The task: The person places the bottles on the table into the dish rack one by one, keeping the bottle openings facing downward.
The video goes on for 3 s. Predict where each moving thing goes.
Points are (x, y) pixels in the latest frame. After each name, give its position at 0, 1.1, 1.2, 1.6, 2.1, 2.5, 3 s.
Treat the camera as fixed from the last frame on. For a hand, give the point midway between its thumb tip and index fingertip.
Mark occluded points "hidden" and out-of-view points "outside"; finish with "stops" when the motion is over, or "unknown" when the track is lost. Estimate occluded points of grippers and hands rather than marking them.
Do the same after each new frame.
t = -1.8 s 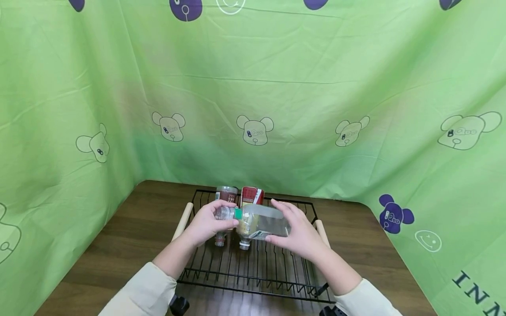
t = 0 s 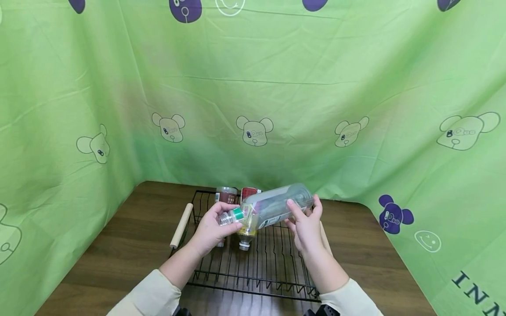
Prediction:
large clear plastic bottle: (270, 205) (298, 196) (301, 196) (296, 199) (284, 207) (278, 210) (276, 209)
left hand: (253, 216) (208, 202) (205, 205) (202, 215) stops
right hand: (316, 197) (338, 179) (338, 178) (328, 176) (309, 179) (301, 181) (298, 181)

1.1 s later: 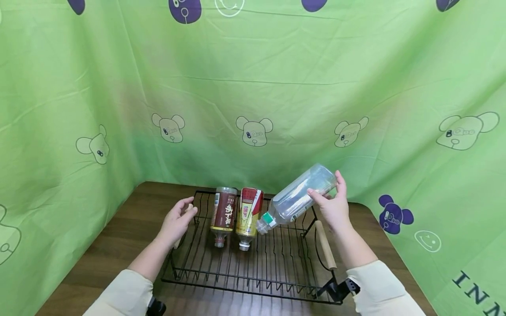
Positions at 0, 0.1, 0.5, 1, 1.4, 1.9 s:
large clear plastic bottle: (298, 197) (300, 196) (296, 199) (284, 207) (278, 210) (276, 210)
left hand: (208, 202) (204, 206) (201, 215) stops
right hand: (337, 179) (338, 178) (328, 176) (308, 179) (300, 181) (298, 181)

